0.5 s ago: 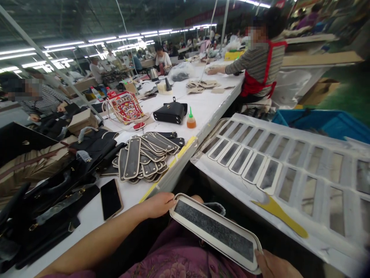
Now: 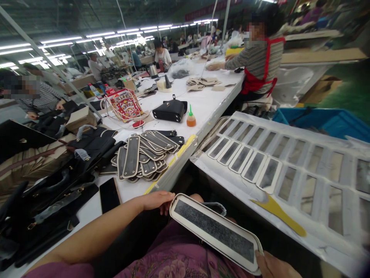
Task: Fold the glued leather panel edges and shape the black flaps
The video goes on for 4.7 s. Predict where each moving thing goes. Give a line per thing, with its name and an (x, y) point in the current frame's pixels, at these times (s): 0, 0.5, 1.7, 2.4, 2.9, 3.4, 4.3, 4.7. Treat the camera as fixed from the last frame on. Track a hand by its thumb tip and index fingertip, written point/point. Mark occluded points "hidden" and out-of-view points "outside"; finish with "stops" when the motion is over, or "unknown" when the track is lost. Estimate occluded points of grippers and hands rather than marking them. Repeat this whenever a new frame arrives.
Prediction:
black leather bag with cream-edged panel: (215, 232) (213, 227) (204, 224) (205, 221) (209, 229) (212, 225) (213, 242) (215, 241)
left hand: (177, 198)/(172, 207) (180, 200)/(172, 204) (179, 203)/(170, 207) (179, 198)/(169, 203) (177, 200)/(172, 203) (180, 198)/(174, 203) (217, 231)/(220, 234) (218, 234)/(230, 230)

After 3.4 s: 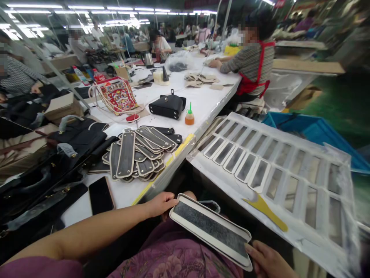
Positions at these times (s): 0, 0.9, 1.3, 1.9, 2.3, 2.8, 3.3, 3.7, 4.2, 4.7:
black leather bag with cream-edged panel: (210, 230) (212, 247) (213, 246) (210, 246) (206, 237) (204, 233) (207, 235) (209, 240) (211, 251) (208, 238)
left hand: (179, 202)/(172, 207) (215, 236)/(218, 239) (217, 239)/(227, 234) (215, 236)/(228, 232) (195, 221)/(211, 225) (181, 211)/(189, 214) (178, 211)/(188, 208) (189, 227)/(190, 214) (199, 250)/(195, 224) (221, 260)/(218, 264)
right hand: (241, 246)/(253, 263) (242, 252)/(231, 242) (238, 241)/(233, 243) (233, 236)/(238, 250) (227, 233)/(218, 228) (200, 213)/(190, 210) (190, 207)/(184, 208) (232, 230)/(225, 220) outside (238, 275)/(232, 274)

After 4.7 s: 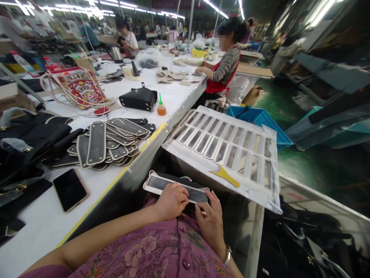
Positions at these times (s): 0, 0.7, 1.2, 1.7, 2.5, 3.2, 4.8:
black leather bag with cream-edged panel: (178, 190) (177, 192) (174, 190) (173, 184) (170, 182) (183, 191) hidden
yellow plastic scraper: (225, 176) (225, 176) (225, 176) (225, 176) (225, 176) (223, 175) (213, 200)
left hand: (188, 201)/(186, 204) (169, 195)/(165, 196) (166, 189)/(166, 187) (152, 187)/(150, 187) (141, 179)/(143, 173) (177, 202)/(182, 179) unknown
right hand: (199, 206)/(196, 207) (194, 215)/(188, 201) (179, 208)/(175, 194) (170, 198)/(168, 187) (151, 188)/(147, 179) (231, 179)/(234, 174) (209, 175)/(211, 184)

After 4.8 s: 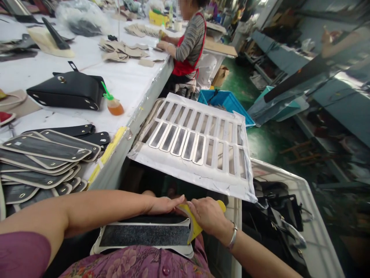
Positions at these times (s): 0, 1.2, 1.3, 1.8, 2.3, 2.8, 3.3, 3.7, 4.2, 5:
black leather bag with cream-edged panel: hidden (144, 239) (145, 239) (149, 243) (156, 244) (131, 246) (127, 238) (131, 231) (136, 229) (139, 252)
yellow plastic scraper: (198, 219) (192, 235) (194, 232) (207, 211) (199, 217) (147, 212) (124, 203) (118, 206) (129, 211) (149, 219)
right hand: (189, 203)/(193, 211) (181, 215)/(187, 222) (184, 215)/(189, 222) (203, 197)/(190, 210) (194, 205)/(184, 220) (130, 204)/(141, 207) (95, 205)/(113, 201) (87, 214)/(105, 205) (98, 215)/(115, 209) (131, 226)/(148, 224)

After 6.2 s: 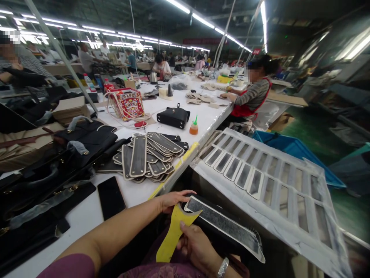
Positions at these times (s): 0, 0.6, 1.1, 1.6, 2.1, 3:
black leather bag with cream-edged panel: (223, 229) (228, 222) (234, 222) (237, 223) (235, 224) (233, 228)
yellow plastic scraper: (175, 229) (183, 224) (188, 224) (191, 225) (192, 227) (196, 225)
left hand: (191, 201)/(196, 194) (199, 190)/(200, 193) (200, 184)/(204, 194) (202, 183)/(206, 194) (202, 187)/(201, 196) (211, 194)/(200, 196)
right hand: (179, 221)/(175, 231) (188, 216)/(181, 228) (193, 217)/(184, 233) (196, 219)/(185, 234) (195, 219)/(186, 234) (196, 216)/(192, 228)

